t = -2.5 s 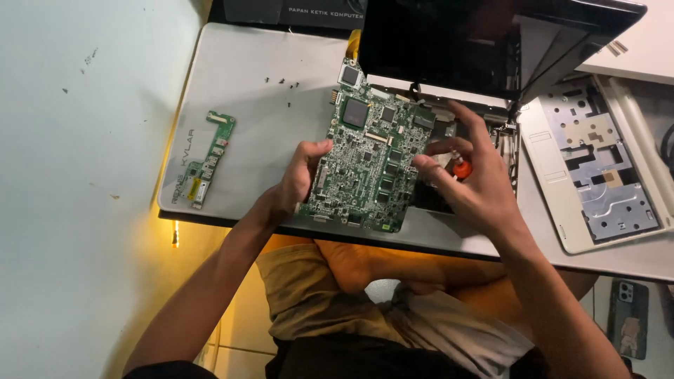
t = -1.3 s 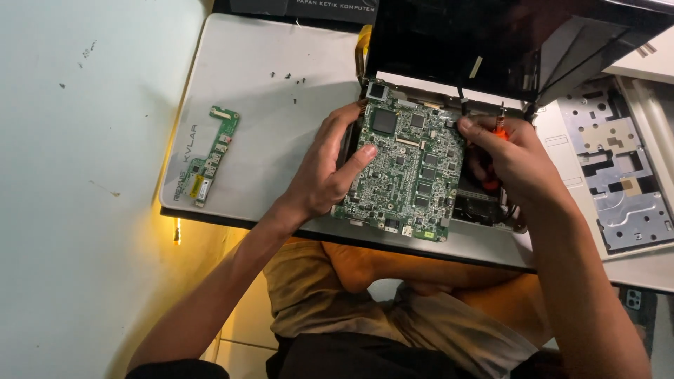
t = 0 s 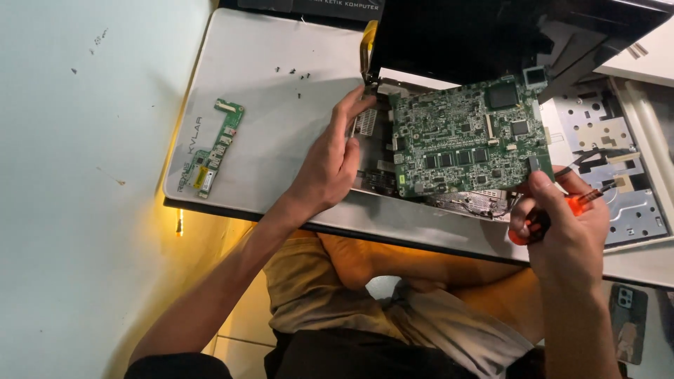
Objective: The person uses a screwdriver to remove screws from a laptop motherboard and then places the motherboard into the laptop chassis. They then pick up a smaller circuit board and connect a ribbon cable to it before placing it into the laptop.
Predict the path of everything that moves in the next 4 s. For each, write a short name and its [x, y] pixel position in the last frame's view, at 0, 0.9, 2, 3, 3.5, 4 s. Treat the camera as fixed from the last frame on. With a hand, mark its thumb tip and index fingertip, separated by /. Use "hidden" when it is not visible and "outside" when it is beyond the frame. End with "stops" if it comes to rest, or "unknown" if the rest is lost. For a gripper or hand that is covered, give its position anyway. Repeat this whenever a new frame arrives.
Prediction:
green laptop motherboard: [471, 139] [425, 144] [417, 151] stops
orange and black screwdriver: [555, 215] [512, 209] [503, 200] [499, 181] [506, 198] [499, 196]
thin black laptop cable: [493, 208] [493, 208] [493, 208] [493, 208] [475, 198] [479, 198]
left hand: [357, 140]/[362, 90] [377, 146]/[368, 97] [382, 149]/[374, 107] [380, 152]/[379, 113] [403, 169]/[395, 116] [417, 217]/[428, 164]
right hand: [534, 176]/[534, 188] [482, 189]/[489, 167] [462, 201]/[463, 212] [457, 184]/[476, 175] [479, 216]/[478, 185] [474, 198]/[475, 182]

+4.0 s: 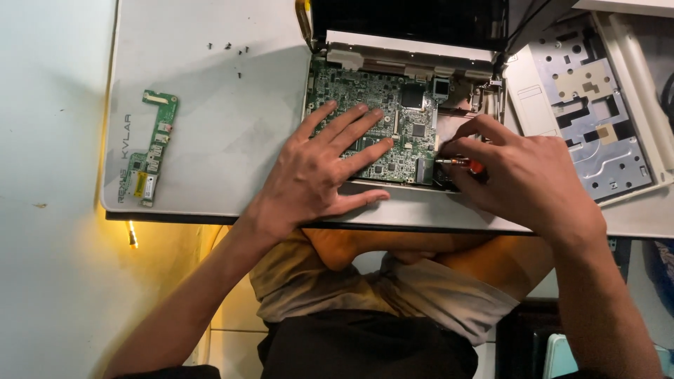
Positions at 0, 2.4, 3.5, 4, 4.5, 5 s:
orange and black screwdriver: [472, 165] [515, 163] [489, 165] [499, 172] [486, 179] [489, 179]
thin black laptop cable: [447, 175] [440, 159] [456, 167] [453, 170] [447, 172] [447, 176]
left hand: [387, 199]/[392, 139] [400, 108]/[395, 104] [437, 156]/[439, 146] [435, 173]/[444, 148] [432, 171]/[437, 148] [428, 177]/[447, 144]
right hand: [445, 171]/[446, 152] [458, 174]/[458, 155] [446, 169]/[456, 163] [455, 179]/[451, 161] [440, 194]/[439, 168] [445, 190]/[440, 163]

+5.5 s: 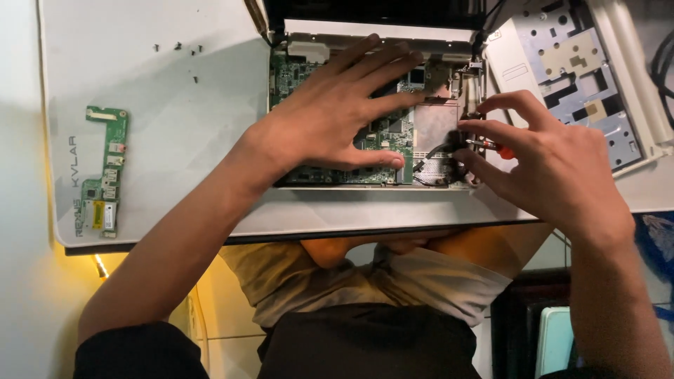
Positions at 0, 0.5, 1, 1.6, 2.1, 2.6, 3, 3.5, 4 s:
orange and black screwdriver: [503, 151] [497, 147] [503, 137] [411, 66] [405, 34] [362, 51] [367, 51] [383, 45] [386, 42]
small black screw: [194, 53] [194, 53] [194, 53] [194, 53] [194, 53] [194, 53] [198, 53] [251, 58] [308, 64]
left hand: [401, 168]/[437, 92] [401, 165]/[433, 92] [363, 74]/[369, 52] [305, 114]/[236, 98] [102, 29]/[132, 44] [165, 47]/[179, 48] [188, 56]/[192, 58] [201, 21]/[213, 34] [300, 77]/[300, 85]
right hand: [460, 166]/[460, 129] [450, 157]/[459, 130] [444, 141]/[432, 103] [391, 114]/[390, 86] [407, 63]/[382, 21] [369, 64]/[337, 26] [372, 58]/[341, 23] [378, 63]/[360, 19] [370, 62]/[371, 32]

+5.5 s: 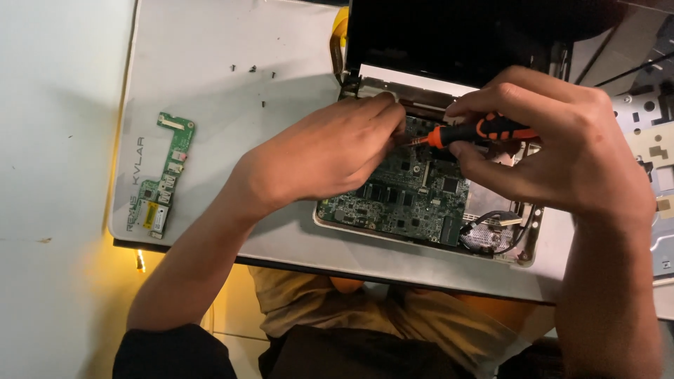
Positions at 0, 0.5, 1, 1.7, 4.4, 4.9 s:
orange and black screwdriver: [479, 132] [485, 127] [530, 108] [517, 120] [564, 130] [530, 235]
left hand: [381, 143]/[394, 130] [385, 115]/[382, 114] [440, 230]/[482, 223] [480, 227]/[482, 245] [424, 178]/[440, 163] [435, 210]/[440, 211]
right hand: [454, 143]/[454, 114] [459, 122]/[464, 109] [511, 84]/[515, 86] [493, 103]/[500, 94] [567, 149]/[551, 116] [504, 251]/[501, 228]

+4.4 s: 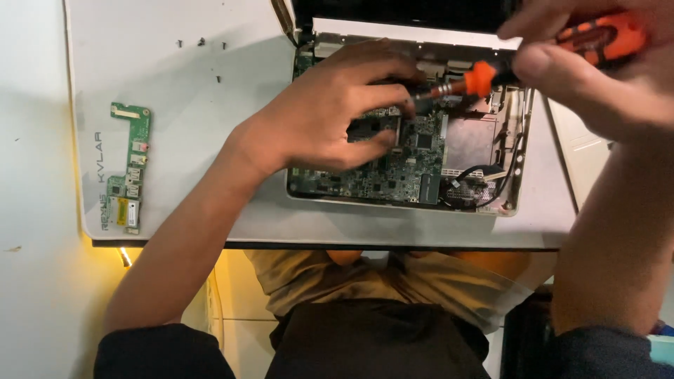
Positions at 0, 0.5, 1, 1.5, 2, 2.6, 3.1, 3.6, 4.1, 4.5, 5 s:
orange and black screwdriver: [537, 61] [508, 181] [488, 191] [483, 188] [463, 189] [436, 210] [440, 190] [454, 181] [480, 190] [480, 181] [473, 181]
left hand: [396, 136]/[412, 118] [412, 169]/[417, 169] [422, 197]/[419, 196] [419, 195]/[416, 193] [417, 198]/[419, 195] [409, 200]/[424, 181] [411, 211]/[423, 192] [412, 212]/[423, 194] [417, 207]/[419, 199] stops
right hand: [541, 81]/[522, 47] [483, 201]/[479, 177] [469, 203]/[465, 191] [465, 202]/[459, 186] [433, 199]/[459, 165] [411, 202]/[397, 148] [416, 213]/[447, 179] [428, 203]/[451, 167] [456, 197]/[471, 179] [450, 193]/[468, 171] [444, 193]/[470, 172]

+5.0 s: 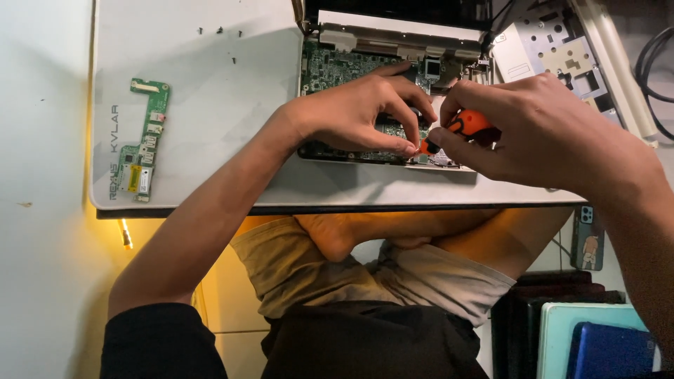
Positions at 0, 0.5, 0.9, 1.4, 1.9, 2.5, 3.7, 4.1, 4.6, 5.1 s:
orange and black screwdriver: [460, 128] [452, 122] [451, 122] [453, 123] [447, 122] [461, 113] [461, 120] [457, 121] [442, 134] [448, 140]
right hand: [438, 141]/[456, 123] [430, 136]/[444, 119] [431, 136]/[444, 122] [430, 138]/[446, 114] [417, 132]/[441, 119] [438, 128]/[448, 107] [440, 138]/[447, 115] [436, 140]/[442, 117] [430, 161]/[434, 97] [430, 165]/[453, 109]

